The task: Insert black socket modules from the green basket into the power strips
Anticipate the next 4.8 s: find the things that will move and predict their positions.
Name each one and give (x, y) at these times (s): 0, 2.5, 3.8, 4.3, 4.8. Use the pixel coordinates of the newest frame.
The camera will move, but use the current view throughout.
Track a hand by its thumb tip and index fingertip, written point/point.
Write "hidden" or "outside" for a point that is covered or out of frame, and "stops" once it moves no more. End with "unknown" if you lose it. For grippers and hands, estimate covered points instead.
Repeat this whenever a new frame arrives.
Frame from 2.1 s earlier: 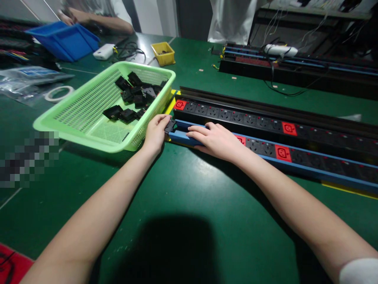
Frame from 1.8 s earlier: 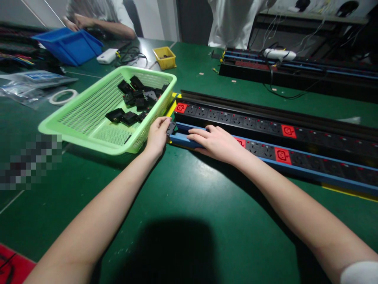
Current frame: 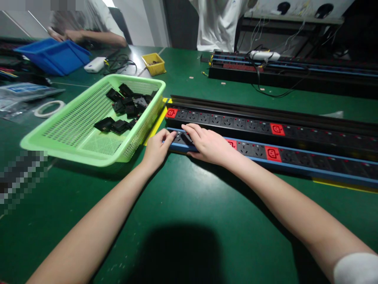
black socket module: hidden hidden hidden (168, 120) (155, 126)
left hand: (175, 134)/(170, 143) (173, 139)/(173, 138) (122, 142)/(114, 134) (169, 123)/(163, 111) (166, 134)/(160, 120)
right hand: (191, 151)/(183, 127) (188, 152)/(194, 146) stops

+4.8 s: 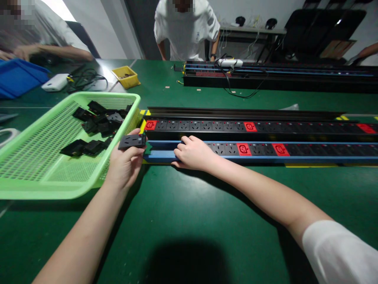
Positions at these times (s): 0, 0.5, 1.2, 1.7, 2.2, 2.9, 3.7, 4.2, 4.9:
black socket module: (132, 142) (136, 146) (141, 148) (142, 148) (143, 148) (141, 148) (147, 148) stops
left hand: (146, 149)/(138, 135) (153, 150)/(139, 133) (133, 143)/(138, 139) unknown
right hand: (172, 163)/(180, 155) (172, 163)/(180, 155) (172, 163)/(180, 156) (172, 163)/(180, 155) (173, 162)/(172, 148) (173, 162)/(169, 146) (173, 161)/(168, 146) (173, 162)/(177, 139) (173, 163)/(177, 140)

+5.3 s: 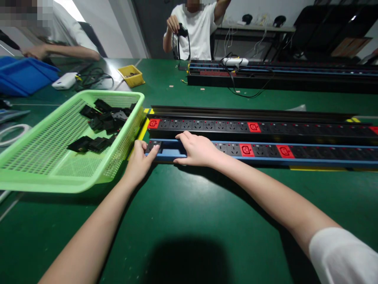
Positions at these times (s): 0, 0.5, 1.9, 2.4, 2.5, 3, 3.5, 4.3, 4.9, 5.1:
black socket module: (154, 147) (181, 148) hidden hidden hidden hidden hidden hidden hidden hidden
left hand: (157, 147)/(148, 148) (160, 147)/(164, 150) unknown
right hand: (176, 162)/(177, 138) (178, 160)/(172, 136) (174, 157)/(174, 149) (173, 160)/(178, 151) (174, 161)/(179, 152) (175, 161)/(181, 154) (175, 160)/(181, 154) (175, 160)/(181, 153) (174, 161)/(185, 153) (174, 161)/(185, 153)

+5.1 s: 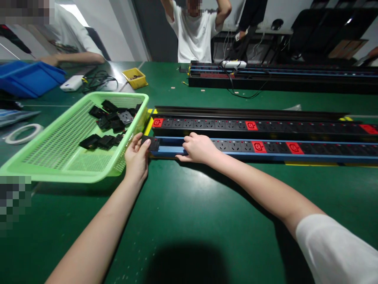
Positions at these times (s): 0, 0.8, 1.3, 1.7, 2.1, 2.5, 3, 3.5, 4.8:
black socket module: (151, 144) (147, 144) (143, 144) (148, 143) (150, 143) (155, 143) (155, 143) (158, 143) (184, 146)
left hand: (151, 141)/(144, 136) (150, 142)/(142, 140) (146, 140)/(144, 135) (147, 138)/(148, 135) (145, 138)/(148, 135) (153, 140)/(155, 136) (156, 141)/(152, 134) (162, 143)/(157, 139) (174, 153)/(176, 150)
right hand: (177, 157)/(187, 150) (175, 157)/(187, 150) (177, 156)/(187, 151) (177, 155)/(179, 143) (177, 156)/(178, 135) (177, 157)/(177, 135) (184, 157)/(177, 135) (183, 156)/(177, 134) (181, 156)/(172, 135)

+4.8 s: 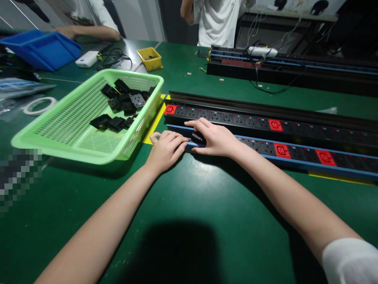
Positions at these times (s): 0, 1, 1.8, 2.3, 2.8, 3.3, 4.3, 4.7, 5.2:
black socket module: hidden hidden hidden hidden hidden (99, 71) (158, 134) (158, 130) (152, 129)
left hand: (186, 144)/(188, 142) (160, 119)/(166, 127) (140, 124)/(136, 117) (140, 120)/(133, 120) (145, 118)/(141, 116) (111, 86)/(96, 83) (168, 140)/(158, 123) (161, 131)/(154, 121) (161, 125)/(155, 127)
right hand: (193, 149)/(186, 125) (194, 150)/(189, 141) stops

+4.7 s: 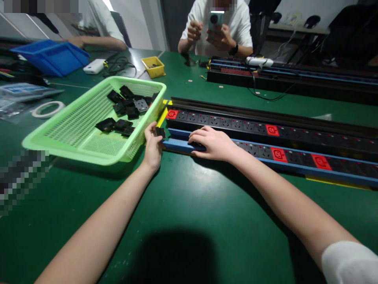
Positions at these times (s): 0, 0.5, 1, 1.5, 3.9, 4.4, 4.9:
left hand: (162, 135)/(156, 125) (163, 129)/(156, 130) (161, 131)/(157, 129) (161, 130)/(160, 125) (161, 129)/(165, 124) (156, 129)/(163, 127) (155, 128)/(161, 125)
right hand: (194, 152)/(190, 144) (194, 152)/(190, 144) (194, 152)/(190, 144) (194, 152)/(190, 144) (192, 149)/(194, 131) (190, 153)/(201, 138) (190, 152)/(201, 137)

